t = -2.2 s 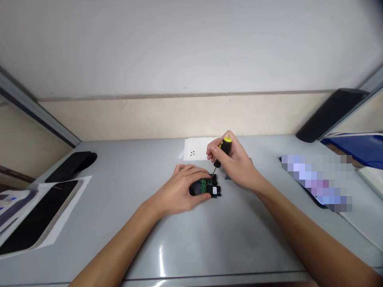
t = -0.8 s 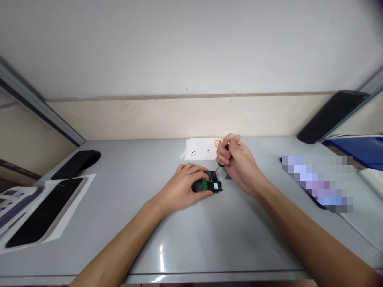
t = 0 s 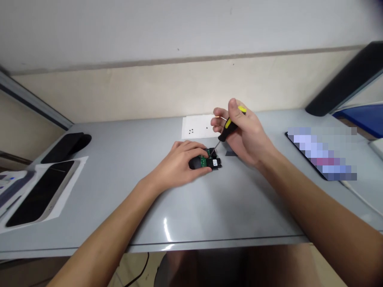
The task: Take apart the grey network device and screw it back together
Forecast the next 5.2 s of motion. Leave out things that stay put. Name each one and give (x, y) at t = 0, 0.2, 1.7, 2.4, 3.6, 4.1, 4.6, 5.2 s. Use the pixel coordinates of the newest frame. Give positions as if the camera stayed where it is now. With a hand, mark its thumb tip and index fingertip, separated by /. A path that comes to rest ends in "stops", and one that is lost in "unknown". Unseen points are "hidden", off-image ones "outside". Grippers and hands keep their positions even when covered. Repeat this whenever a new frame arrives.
right hand: (231, 90)/(225, 111) (240, 85)/(225, 109) (240, 86)/(230, 115) (235, 84)/(225, 110) (237, 85)/(228, 116) (233, 88)/(231, 118) (252, 75)/(221, 113) (250, 80)/(218, 111)

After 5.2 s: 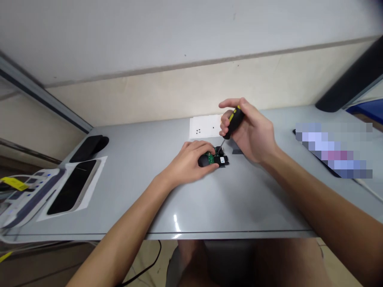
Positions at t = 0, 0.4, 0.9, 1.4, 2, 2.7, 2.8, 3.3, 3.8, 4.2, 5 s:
black and yellow screwdriver: (230, 129) (233, 131) (234, 131) (236, 133) (232, 130) (230, 132) (233, 133) (232, 131) (242, 114) (237, 114) (226, 119)
small black screw: (214, 128) (214, 128) (214, 128) (214, 128) (214, 128) (214, 128) (214, 128) (214, 128) (214, 128) (214, 128) (199, 138)
left hand: (217, 165)/(215, 159) (217, 165)/(216, 159) (217, 166)/(216, 159) (217, 165)/(216, 159) (217, 166)/(215, 159) (217, 166)/(215, 160) (218, 165)/(215, 160) (218, 166)/(216, 161) (219, 164)/(217, 159) (214, 155)/(215, 155) (199, 141)/(199, 142)
right hand: (253, 83)/(224, 112) (243, 86)/(235, 114) (239, 92)/(235, 115) (238, 89)/(237, 113) (247, 82)/(231, 107) (236, 94)/(233, 111) (236, 94)/(238, 115) (235, 94)/(232, 112) (252, 88)/(249, 105) (246, 95)/(243, 108) (244, 94)/(232, 111)

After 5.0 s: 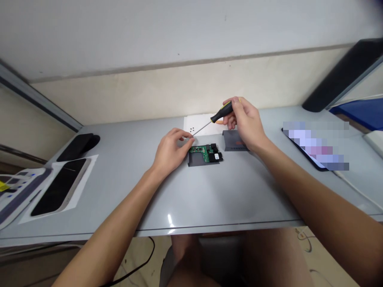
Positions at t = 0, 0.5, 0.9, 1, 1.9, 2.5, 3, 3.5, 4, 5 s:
black and yellow screwdriver: (218, 116) (216, 117) (216, 119) (216, 119) (212, 125) (210, 126) (189, 122) (194, 122) (199, 122) (201, 122)
small black screw: (193, 136) (191, 136) (193, 140) (193, 142) (194, 147) (194, 147) (196, 147) (194, 148) hidden hidden
left hand: (192, 139)/(193, 140) (189, 139)/(190, 140) (190, 141)/(192, 141) (186, 140)/(190, 140) (187, 145)/(194, 149) stops
right hand: (234, 92)/(223, 109) (231, 93)/(222, 109) (228, 97)/(220, 110) (227, 97)/(220, 111) (220, 104)/(217, 117) (213, 105)/(215, 118) (174, 104)/(192, 116) (185, 102)/(196, 113) (200, 82)/(191, 103) (205, 82)/(191, 97)

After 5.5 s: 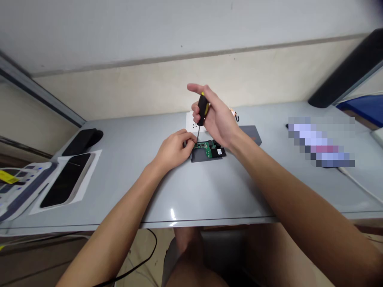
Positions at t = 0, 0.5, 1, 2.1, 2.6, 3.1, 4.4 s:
black and yellow screwdriver: (202, 116) (204, 117) (206, 115) (208, 117) (208, 116) (206, 115) (237, 147)
grey vented device cover: (249, 135) (249, 135) (249, 135) (249, 135) (249, 135) (249, 135) (222, 147)
left hand: (191, 141)/(195, 147) (191, 141)/(195, 147) (191, 141)/(195, 147) (191, 141)/(196, 146) (191, 141)/(196, 146) (191, 141)/(196, 146) (204, 161)/(202, 137)
right hand: (203, 76)/(191, 93) (211, 71)/(196, 97) (218, 65)/(204, 98) (223, 70)/(202, 92) (218, 70)/(200, 93) (197, 98)/(206, 106) (232, 157)/(225, 151)

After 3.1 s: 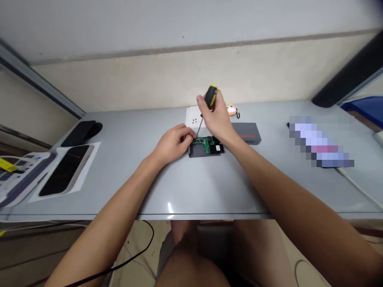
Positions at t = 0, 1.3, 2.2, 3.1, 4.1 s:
black and yellow screwdriver: (205, 109) (236, 144) hidden (218, 115) (225, 115)
grey network device base with circuit board: (206, 147) (204, 142) (210, 144) (207, 136) (207, 136)
grey vented device cover: (245, 133) (220, 143) (211, 139) (207, 127) (207, 126)
left hand: (189, 136)/(194, 142) (201, 157)/(201, 133) (204, 147)/(201, 138) (198, 138)/(190, 142) (193, 133)/(190, 127)
right hand: (196, 92)/(206, 101) (230, 153)/(223, 147) unknown

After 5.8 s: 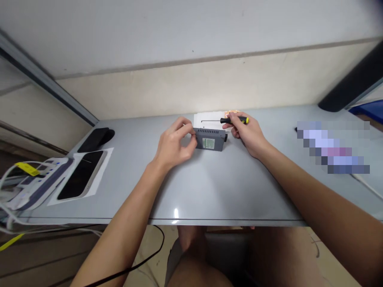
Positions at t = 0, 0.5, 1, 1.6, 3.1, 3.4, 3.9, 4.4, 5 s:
black and yellow screwdriver: (227, 120) (236, 121) (234, 126) (234, 126) (242, 117) (238, 120) (227, 125) (231, 122) (253, 119)
grey network device base with circuit board: (210, 141) (201, 143) (201, 143) (202, 143) (198, 141) (206, 142) (210, 145) (211, 147) (219, 142)
grey vented device cover: (210, 132) (203, 135) (205, 137) (206, 137) (200, 133) (206, 131) (211, 154) (214, 157) (219, 145)
left hand: (191, 137)/(192, 140) (193, 138)/(197, 138) (201, 140)/(202, 139) (203, 139)/(204, 140) (193, 138)/(196, 131) (199, 139)/(199, 134) (202, 136)/(203, 138) (204, 163)/(208, 139) (207, 134)/(193, 152)
right hand: (226, 110)/(226, 120) (243, 109)/(244, 119) (239, 115)/(241, 122) (239, 115)/(239, 121) (251, 109)/(253, 116) (241, 110)/(244, 118) (225, 117)/(229, 126) (232, 110)/(233, 121) (276, 83)/(262, 113)

